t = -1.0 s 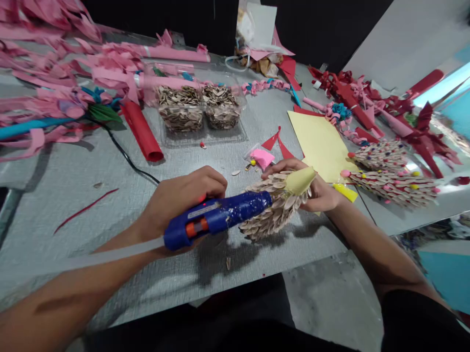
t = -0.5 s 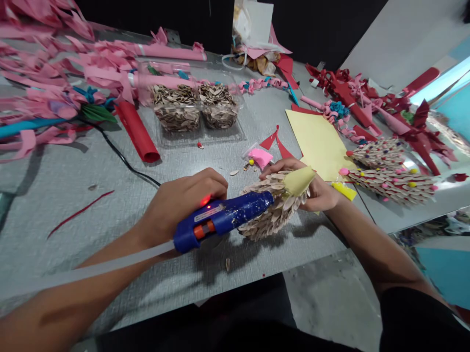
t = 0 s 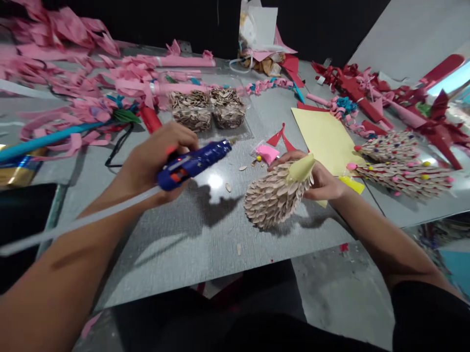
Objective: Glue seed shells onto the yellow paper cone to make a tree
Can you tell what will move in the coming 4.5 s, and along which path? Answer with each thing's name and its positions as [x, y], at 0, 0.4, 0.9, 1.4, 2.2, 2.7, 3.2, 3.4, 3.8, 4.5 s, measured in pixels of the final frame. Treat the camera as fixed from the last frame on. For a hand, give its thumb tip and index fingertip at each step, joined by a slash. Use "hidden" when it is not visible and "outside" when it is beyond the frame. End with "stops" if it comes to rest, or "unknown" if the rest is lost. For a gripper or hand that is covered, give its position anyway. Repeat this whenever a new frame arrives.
blue hot glue gun: [215, 186] [207, 178] [192, 177] stops
pale seed shell: hidden hidden hidden hidden [260, 160] [276, 180] [279, 182] [279, 180] [283, 183] [278, 183]

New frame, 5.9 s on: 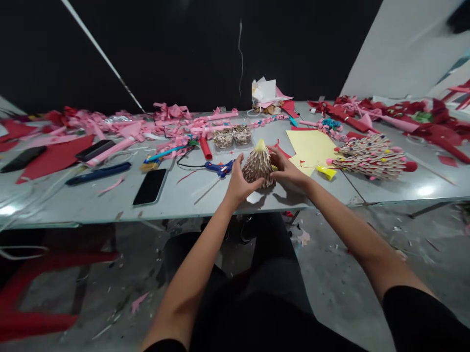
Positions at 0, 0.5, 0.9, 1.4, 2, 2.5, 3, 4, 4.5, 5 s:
left hand: [263, 181]/[244, 155] [269, 186]/[249, 156] [268, 183]/[247, 152] [253, 166]/[248, 156] unknown
right hand: [268, 177]/[263, 147] [263, 183]/[264, 152] [262, 168]/[259, 158] [262, 165]/[262, 155] [264, 162]/[263, 153] [265, 164]/[263, 155] [266, 160]/[265, 151] unknown

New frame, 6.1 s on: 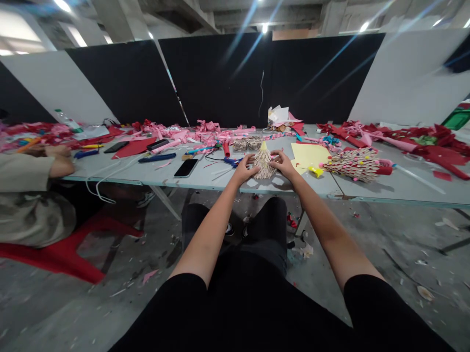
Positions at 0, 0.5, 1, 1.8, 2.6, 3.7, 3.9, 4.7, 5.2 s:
blue hot glue gun: [233, 162] [233, 162] [233, 162] [233, 162] [237, 146] [239, 154] stops
yellow paper cone covered in seed shells: [263, 161] [264, 161] [265, 162] [265, 162] [264, 152] [263, 146] [263, 145] [266, 147] [263, 153]
right hand: [268, 158]/[268, 154] [267, 159]/[267, 154] [267, 157]/[268, 153] [262, 171]/[267, 155] [261, 160]/[266, 146] [264, 155]/[265, 135] [265, 155]/[265, 134] [265, 156]/[268, 137] [260, 161]/[266, 146]

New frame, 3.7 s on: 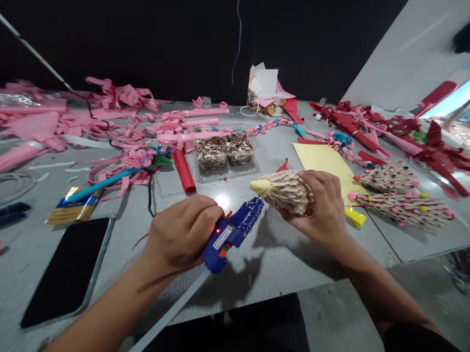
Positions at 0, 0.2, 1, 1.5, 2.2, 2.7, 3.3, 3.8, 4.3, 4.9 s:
blue hot glue gun: [234, 231] [231, 228] [229, 223] [228, 235] [227, 238] [221, 247] [219, 247] [209, 219] [220, 235] [216, 226]
yellow paper cone covered in seed shells: [283, 191] [283, 190] [287, 190] [280, 202] [282, 216] [286, 230] [290, 238] [283, 220] [296, 185] [300, 186]
left hand: [218, 214]/[221, 219] [218, 213]/[220, 217] [216, 210]/[216, 217] [212, 221]/[221, 220] [211, 222]/[216, 225] [209, 220]/[214, 228] [211, 223]/[215, 230] [205, 216]/[211, 211] [211, 227]/[216, 225] [201, 224]/[207, 222]
right hand: [281, 204]/[294, 174] [282, 204]/[296, 173] [281, 205]/[295, 173] [278, 224]/[284, 185] [288, 241]/[285, 193] [303, 253]/[278, 202] [312, 254]/[279, 200] [291, 241]/[284, 196] [296, 201]/[303, 190] [295, 204]/[304, 194]

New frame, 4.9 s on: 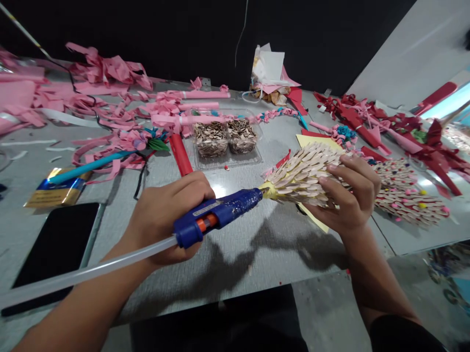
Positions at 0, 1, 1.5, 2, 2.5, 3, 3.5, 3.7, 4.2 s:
blue hot glue gun: [217, 215] [215, 236] [215, 232] [215, 215] [230, 209] [225, 204] [222, 194] [219, 190] [211, 191]
yellow paper cone covered in seed shells: [308, 177] [323, 176] [330, 178] [334, 178] [303, 171] [298, 173] [303, 176] [312, 175] [311, 158]
left hand: [203, 213]/[209, 210] [207, 216]/[210, 220] [209, 213]/[205, 217] [208, 210]/[206, 214] [219, 208]/[227, 204] [216, 201]/[221, 202] [206, 199]/[217, 193] [201, 198]/[211, 190] [181, 197]/[201, 188]
right hand: [300, 196]/[314, 185] [319, 196]/[324, 202] [331, 216]/[330, 212] [341, 201]/[366, 196] [297, 186]/[317, 169] [293, 190]/[313, 171] [294, 193]/[316, 165] [300, 194]/[327, 159] [321, 177]/[310, 157]

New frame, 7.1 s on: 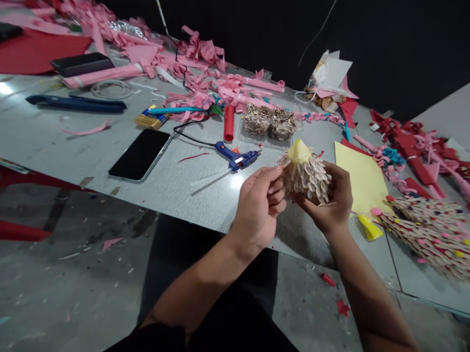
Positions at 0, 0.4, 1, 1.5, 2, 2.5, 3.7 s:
yellow paper cone covered in seed shells: [305, 172] [306, 175] [326, 159] [329, 158] [320, 165] [321, 169] [325, 162]
pale seed shell: hidden hidden hidden hidden [293, 179] [300, 161] hidden
left hand: [284, 166]/[269, 180] [288, 163]/[271, 180] [267, 176]/[259, 189] [255, 180]/[258, 187] [300, 177]/[289, 176] [307, 158]/[267, 169] [300, 160]/[262, 172]
right hand: [291, 194]/[319, 165] [291, 193]/[319, 165] [311, 183]/[344, 158] [314, 181]/[345, 158] [307, 185]/[338, 159] [302, 188]/[335, 160] [312, 182]/[347, 156]

